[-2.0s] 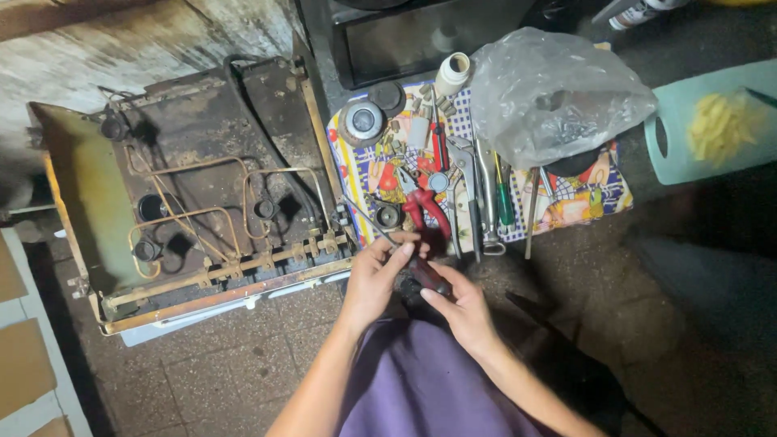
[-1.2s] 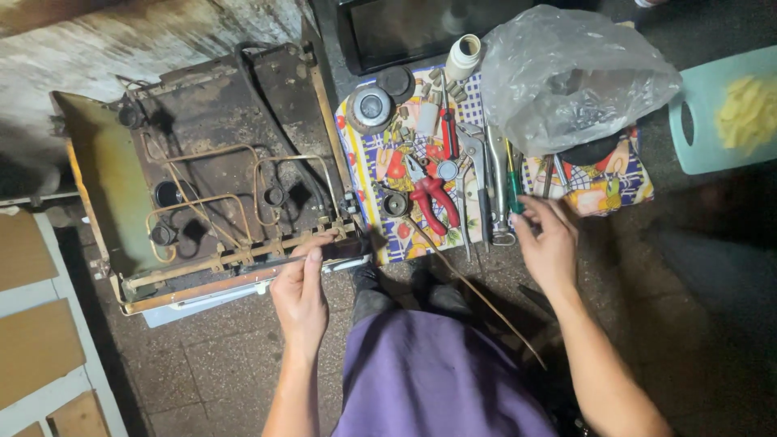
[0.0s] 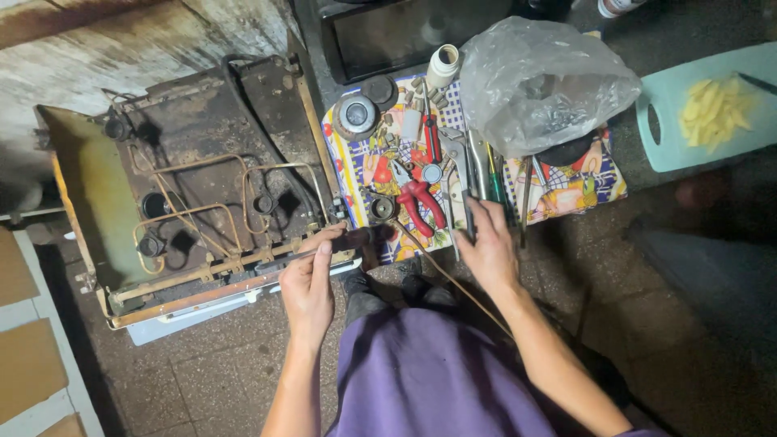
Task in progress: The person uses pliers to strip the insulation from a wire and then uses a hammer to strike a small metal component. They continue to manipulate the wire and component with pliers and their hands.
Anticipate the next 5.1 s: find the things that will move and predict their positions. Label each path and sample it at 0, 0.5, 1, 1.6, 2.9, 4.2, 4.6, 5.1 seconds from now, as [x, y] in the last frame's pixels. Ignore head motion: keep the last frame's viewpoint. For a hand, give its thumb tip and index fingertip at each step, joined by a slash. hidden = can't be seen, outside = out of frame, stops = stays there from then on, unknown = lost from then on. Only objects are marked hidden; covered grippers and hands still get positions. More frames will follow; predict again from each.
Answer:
red and black handled screwdriver: [318, 249] [357, 228] [379, 215] [384, 215] [378, 235] [303, 273] [318, 180] [277, 246]
large gray-handled screwdriver: [528, 180] [528, 181] [527, 180] [569, 186] [432, 237] [571, 197] [534, 165] [541, 193]
left hand: [325, 243]/[342, 239] [367, 223]/[375, 214] [386, 213]/[388, 204] [393, 213]/[388, 199] [374, 212]/[388, 208] [309, 271]/[322, 262] [310, 175]/[333, 170] [263, 240]/[290, 236]
right hand: [455, 233]/[468, 199] [518, 191]/[530, 181] [521, 188]/[530, 180] [571, 216]/[567, 217] [488, 294]/[485, 278] [581, 234]/[583, 230] [511, 194]/[512, 180] [387, 211]/[385, 206]

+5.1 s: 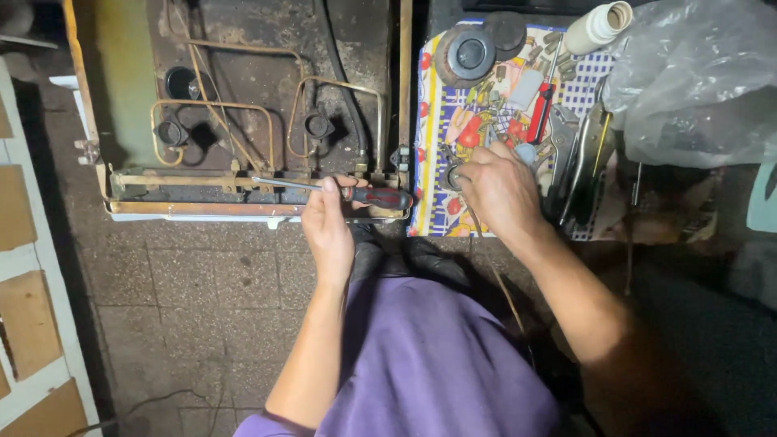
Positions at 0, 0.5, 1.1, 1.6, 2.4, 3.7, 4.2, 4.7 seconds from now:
red and black handled screwdriver: [338, 191] [335, 190] [342, 191] [355, 191] [382, 183] [460, 202] [474, 198] [472, 199]
left hand: [325, 180]/[353, 183] [325, 179]/[354, 186] [334, 182]/[361, 186] [344, 178]/[372, 183] [383, 172]/[406, 177] [481, 194]/[477, 190] stops
right hand: [458, 183]/[458, 176] [458, 176]/[464, 182] [456, 176]/[465, 183] [454, 179]/[464, 182] [461, 182]/[457, 175] [502, 184]/[503, 176] [625, 227]/[655, 224] [653, 254]/[643, 251]

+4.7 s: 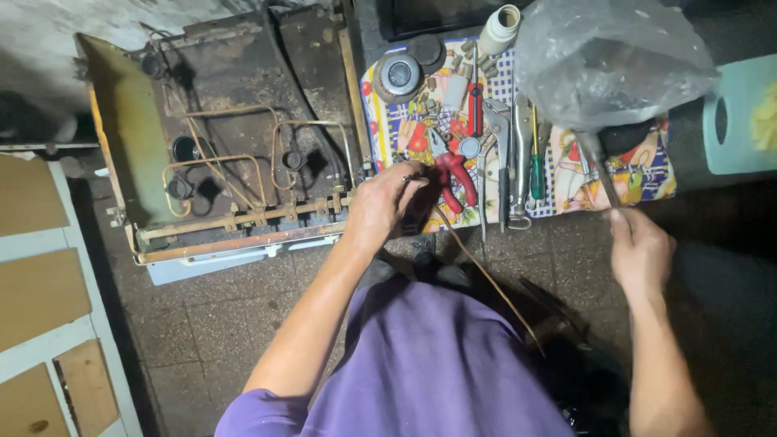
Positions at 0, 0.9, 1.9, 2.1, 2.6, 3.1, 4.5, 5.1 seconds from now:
red and black handled screwdriver: [415, 188] [414, 195] [419, 218] [412, 186] [396, 169] [388, 174] hidden [511, 132]
large gray-handled screwdriver: [605, 180] [514, 230] [484, 228] [582, 209] [570, 239] [574, 212] [573, 211] [549, 235]
left hand: [423, 182]/[422, 179] [423, 186]/[419, 187] [424, 193]/[410, 204] [414, 172]/[416, 169] [404, 170]/[403, 168] [401, 169]/[410, 173] [555, 165]/[549, 142] [549, 208]/[537, 142]
right hand: [618, 215]/[612, 215] [566, 289]/[546, 273] [528, 286]/[527, 273] [595, 265]/[570, 265] [587, 297]/[561, 304] [584, 249]/[565, 253] [581, 239]/[566, 253] [561, 280]/[538, 283]

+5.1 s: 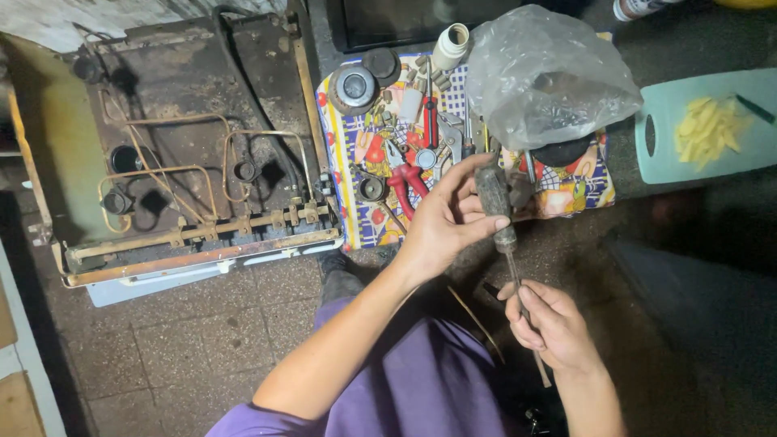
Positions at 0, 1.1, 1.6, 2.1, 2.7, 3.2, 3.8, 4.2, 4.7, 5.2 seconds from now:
large gray-handled screwdriver: [507, 249] [510, 258] [515, 263] [481, 277] [441, 323] [432, 339] [438, 340] [439, 332] [442, 325] [416, 302]
left hand: [505, 224]/[492, 160] [474, 226]/[486, 190] [341, 362]/[383, 374] [376, 231]/[399, 207] [417, 266]/[421, 236] [405, 279]/[411, 246] [411, 280]/[420, 244] [412, 274]/[421, 239] [411, 269]/[425, 229] [388, 278]/[387, 228]
right hand: [521, 291]/[500, 295] [524, 301]/[504, 301] [529, 305]/[510, 300] [503, 322]/[482, 319] [463, 294]/[459, 288] [430, 291]/[433, 294] [439, 297]/[435, 296] [440, 285]/[440, 282] [447, 277]/[450, 281] [412, 290]/[410, 276]

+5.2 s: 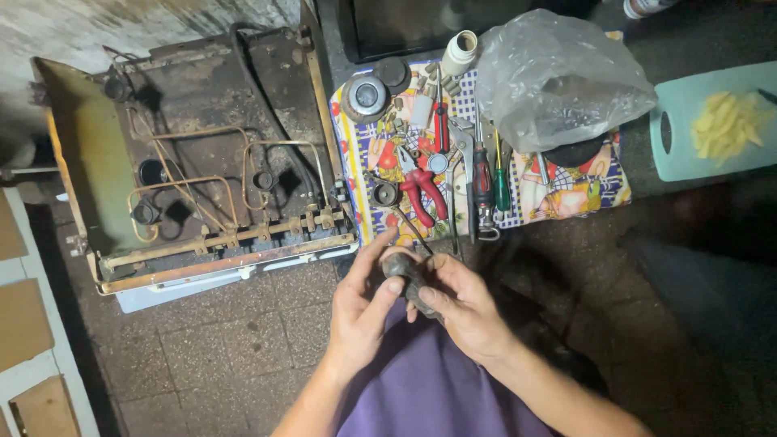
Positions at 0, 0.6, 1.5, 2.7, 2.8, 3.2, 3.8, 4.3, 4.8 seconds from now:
red and black handled screwdriver: [480, 152] [480, 152] [487, 139] hidden hidden [520, 124] stops
large gray-handled screwdriver: [425, 303] [242, 305] [341, 338] [336, 328] [341, 322] [354, 334] [375, 347] [376, 355] [374, 369]
clear plastic bag: [561, 79] [561, 79] [561, 79] [568, 47] [578, 42] [575, 68] stops
small black-handled knife: hidden hidden hidden hidden hidden [420, 260] [396, 312] [394, 333] [405, 315]
left hand: [397, 281]/[395, 232] [205, 280]/[178, 240] [348, 294]/[362, 322] [351, 307]/[363, 286] [357, 309]/[358, 276] [377, 328]/[365, 278] [393, 341]/[375, 288] [398, 347]/[386, 301] [400, 360]/[385, 307]
right hand: [421, 292]/[419, 279] [461, 268]/[468, 270] [500, 164]/[509, 144] [473, 99]/[480, 104] [488, 85]/[488, 85] [432, 272]/[424, 270] [400, 323]/[405, 320] [401, 341]/[406, 341] [411, 323]/[418, 322]

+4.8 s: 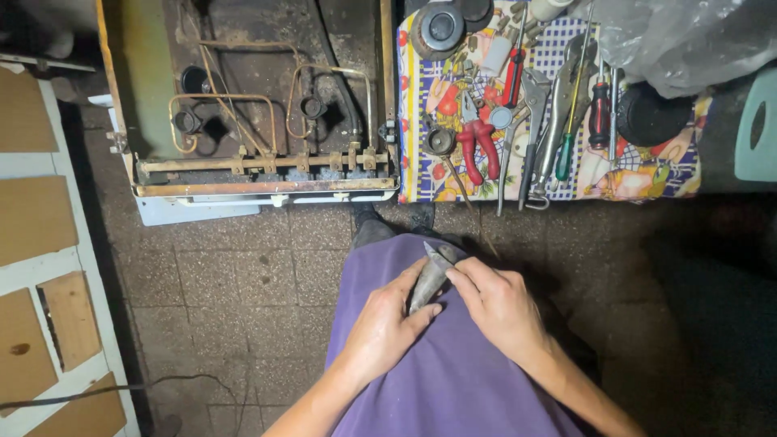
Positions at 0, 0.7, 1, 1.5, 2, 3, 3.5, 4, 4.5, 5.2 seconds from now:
large gray-handled screwdriver: [410, 313] [401, 315] [399, 315] [395, 311] [372, 284] [573, 112] [577, 94] stops
small black-handled knife: [448, 267] [429, 296] [436, 289] [444, 265] [567, 180] [551, 101] [551, 101] [551, 101] [551, 101] hidden
left hand: [439, 309]/[430, 256] [428, 312]/[437, 280] [432, 309]/[441, 286] [424, 308]/[439, 271] [391, 239]/[400, 257] [434, 140]/[431, 143] [437, 141]/[438, 141] [440, 124]/[441, 118] [433, 95]/[432, 91] [473, 73]/[477, 63]
right hand: [453, 276]/[458, 277] [433, 301]/[434, 302] [438, 293]/[433, 293] [450, 275]/[446, 278] [569, 187]/[566, 179] [574, 142]/[580, 129] [569, 127]/[591, 109] [494, 154]/[505, 134] [502, 116]/[506, 97] [498, 75]/[494, 49]

